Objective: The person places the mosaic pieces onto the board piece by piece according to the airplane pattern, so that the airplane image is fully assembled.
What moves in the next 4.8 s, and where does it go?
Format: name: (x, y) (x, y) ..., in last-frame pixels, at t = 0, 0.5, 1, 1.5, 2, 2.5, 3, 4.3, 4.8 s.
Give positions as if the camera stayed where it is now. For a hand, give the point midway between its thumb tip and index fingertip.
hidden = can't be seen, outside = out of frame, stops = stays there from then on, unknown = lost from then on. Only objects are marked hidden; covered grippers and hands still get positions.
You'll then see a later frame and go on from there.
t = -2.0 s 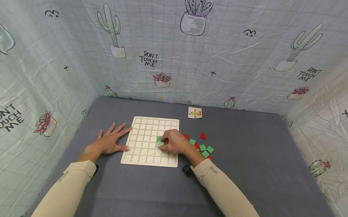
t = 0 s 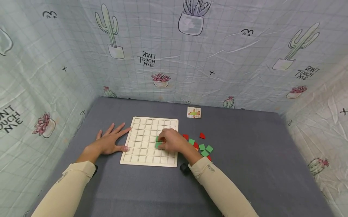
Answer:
green square tile: (209, 149) (209, 149) (209, 149) (209, 149) (210, 148) (207, 146) (199, 145) (177, 143) (170, 142)
right hand: (157, 145) (174, 139) (199, 143) (209, 148) (209, 150) (207, 150) (198, 148) (176, 146) (170, 144)

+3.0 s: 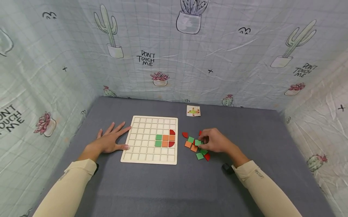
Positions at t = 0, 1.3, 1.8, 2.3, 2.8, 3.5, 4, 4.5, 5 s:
green square tile: (198, 143) (176, 141) (170, 140) (164, 139) (158, 138) (154, 137) stops
right hand: (198, 146) (176, 144) (169, 142) (163, 141) (157, 140) (152, 138) stops

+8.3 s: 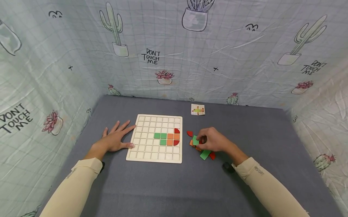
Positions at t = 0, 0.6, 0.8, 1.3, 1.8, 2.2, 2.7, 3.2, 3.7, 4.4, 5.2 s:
green square tile: (196, 142) (187, 142) (185, 141) (178, 142) (172, 143) (167, 143) (163, 142) (160, 142) (158, 141) (156, 141) (155, 141)
right hand: (196, 145) (188, 144) (184, 144) (178, 145) (172, 145) (168, 144) (164, 144) (160, 143) (158, 143) (156, 143) (154, 143)

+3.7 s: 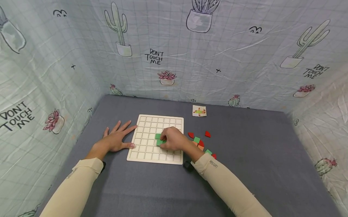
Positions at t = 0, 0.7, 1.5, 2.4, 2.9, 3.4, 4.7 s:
right hand: (159, 144) (157, 144) (155, 144) (168, 138) (194, 136) (196, 140) (191, 138)

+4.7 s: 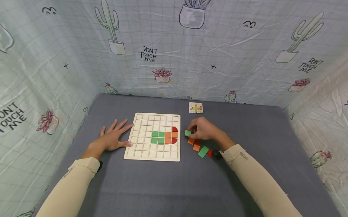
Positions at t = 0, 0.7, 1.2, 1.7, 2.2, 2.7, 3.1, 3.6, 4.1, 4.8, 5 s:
green square tile: (188, 133) (176, 135) (168, 135) (161, 135) (158, 135) (155, 135) (154, 135) (152, 135) (150, 134) stops
right hand: (187, 135) (175, 136) (166, 136) (161, 136) (157, 136) (154, 136) (153, 136) (151, 136) (148, 135) stops

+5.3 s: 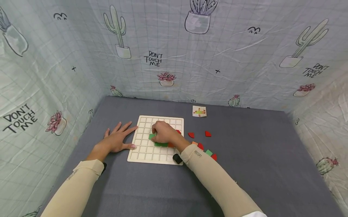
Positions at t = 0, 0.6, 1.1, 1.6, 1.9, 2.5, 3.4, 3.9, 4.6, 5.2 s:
green square tile: (209, 153) (209, 153) (209, 153) (209, 153) (209, 152) (207, 150) (198, 150) (192, 150) (184, 149) (177, 148)
right hand: (151, 138) (161, 137) (189, 147) (207, 154) (208, 154) (206, 154) (197, 153) (191, 152) (182, 152) (176, 150)

